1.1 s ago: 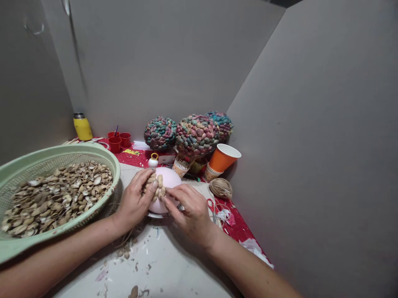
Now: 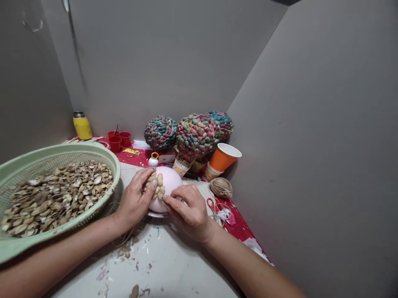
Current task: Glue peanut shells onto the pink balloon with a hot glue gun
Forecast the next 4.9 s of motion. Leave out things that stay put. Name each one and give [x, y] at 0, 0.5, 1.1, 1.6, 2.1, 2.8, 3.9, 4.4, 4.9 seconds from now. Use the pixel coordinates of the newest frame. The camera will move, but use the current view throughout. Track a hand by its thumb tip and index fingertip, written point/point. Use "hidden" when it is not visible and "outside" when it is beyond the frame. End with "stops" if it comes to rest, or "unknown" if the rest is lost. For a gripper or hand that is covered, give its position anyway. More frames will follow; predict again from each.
pink balloon with glued peanut shells: [164, 189] [165, 188] [163, 186] [161, 186] [161, 188] [159, 188] [164, 195] [160, 195] [159, 196]
pink hot glue gun: hidden hidden hidden [201, 219] [205, 218] [221, 194] [227, 188] [205, 194] [207, 198]
left hand: [154, 180]/[157, 170] [152, 179]/[155, 168] [160, 187]/[151, 165] [157, 183]/[149, 165] [156, 180]/[150, 164] [160, 187]/[145, 160] [158, 204]/[153, 166] [154, 199]/[147, 167] [156, 205]/[147, 171]
right hand: [169, 202]/[162, 201] [169, 205]/[169, 184] [161, 201]/[167, 170] [198, 229]/[198, 211] [207, 222]/[206, 208] [198, 191]/[195, 190] [201, 186]/[192, 184] [183, 198]/[179, 192] [186, 201]/[183, 197]

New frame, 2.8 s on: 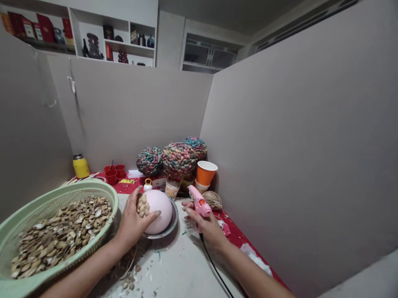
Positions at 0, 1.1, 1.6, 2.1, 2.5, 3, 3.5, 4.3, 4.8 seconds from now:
pink hot glue gun: [200, 204] [201, 200] [191, 211] [195, 215] [201, 214] [202, 214] [231, 207] [237, 209] [198, 202]
left hand: [156, 209]/[141, 187] [156, 225]/[147, 191] [152, 222]/[143, 193] [154, 227]/[143, 197] [149, 224]/[143, 196] unknown
right hand: [187, 207]/[186, 207] [187, 201]/[182, 202] [176, 216]/[173, 212] [180, 218]/[177, 216] [187, 223]/[181, 226] [191, 224]/[184, 231] [218, 215]/[204, 216] [226, 218]/[211, 217] [186, 214]/[181, 210]

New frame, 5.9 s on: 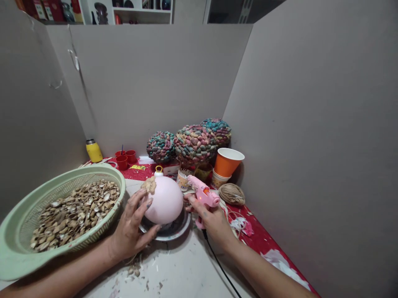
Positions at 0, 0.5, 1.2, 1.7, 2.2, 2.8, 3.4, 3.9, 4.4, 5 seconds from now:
pink balloon with glued peanut shells: [163, 200] [161, 204] [164, 209] [161, 206] stops
pink hot glue gun: [203, 195] [204, 196] [203, 200] [202, 204] [196, 219] stops
left hand: [152, 221]/[150, 200] [151, 217]/[144, 195] [157, 229]/[154, 204] [157, 219]/[144, 184] [162, 228]/[152, 190] [50, 173]/[67, 164] [105, 205]/[110, 204] [102, 193]/[105, 196] [93, 189]/[93, 194] [97, 184]/[92, 194]

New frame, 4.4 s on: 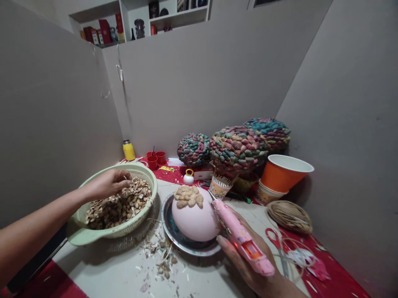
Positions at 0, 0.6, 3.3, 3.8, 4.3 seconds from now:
pink hot glue gun: [241, 236] [241, 236] [292, 263] outside [311, 243]
peanut shell: hidden hidden [237, 246] outside [255, 236]
left hand: [131, 183]/[130, 188] [134, 179]/[130, 187] [221, 243]/[210, 209] unknown
right hand: [220, 235]/[219, 206] [222, 234]/[221, 206] [243, 253]/[234, 246] outside [257, 239]/[251, 233]

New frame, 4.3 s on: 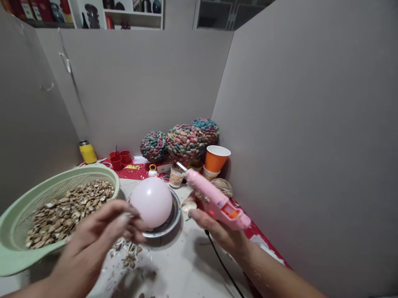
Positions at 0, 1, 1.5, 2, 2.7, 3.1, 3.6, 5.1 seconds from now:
pink hot glue gun: [216, 201] [220, 202] [216, 206] [212, 213] [197, 224] stops
peanut shell: [188, 207] [185, 268] [172, 218] [176, 223] [166, 202] [165, 203] stops
right hand: [189, 208]/[187, 206] [205, 207]/[199, 213] [203, 209]/[203, 216] [199, 217]/[212, 228] [185, 230]/[198, 234] [184, 231]/[198, 234] [185, 231]/[197, 235] [184, 228]/[197, 234]

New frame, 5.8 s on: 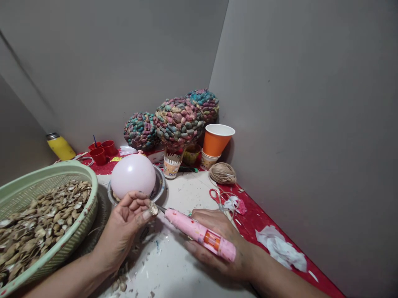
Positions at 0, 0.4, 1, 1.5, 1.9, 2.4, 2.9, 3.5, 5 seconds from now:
pink hot glue gun: [199, 234] [199, 235] [198, 238] [199, 240] [198, 238] [198, 240] [197, 242] [204, 226] [198, 232]
peanut shell: [154, 209] [151, 207] [150, 206] [152, 207] [155, 214] [155, 211] [152, 207] [149, 206] outside
left hand: [153, 211]/[146, 198] [152, 209]/[142, 197] [150, 208]/[142, 196] [150, 209]/[143, 197] [154, 215]/[147, 202] [153, 213]/[145, 201] [150, 209]/[141, 197] [149, 208]/[140, 195] outside/[146, 294]
right hand: [185, 242]/[200, 245] [186, 245]/[199, 248] [184, 248]/[199, 250] [184, 249]/[199, 251] [183, 248]/[199, 249] [183, 251]/[201, 251] [183, 250]/[199, 255] [189, 233]/[205, 240] [147, 197]/[117, 172]

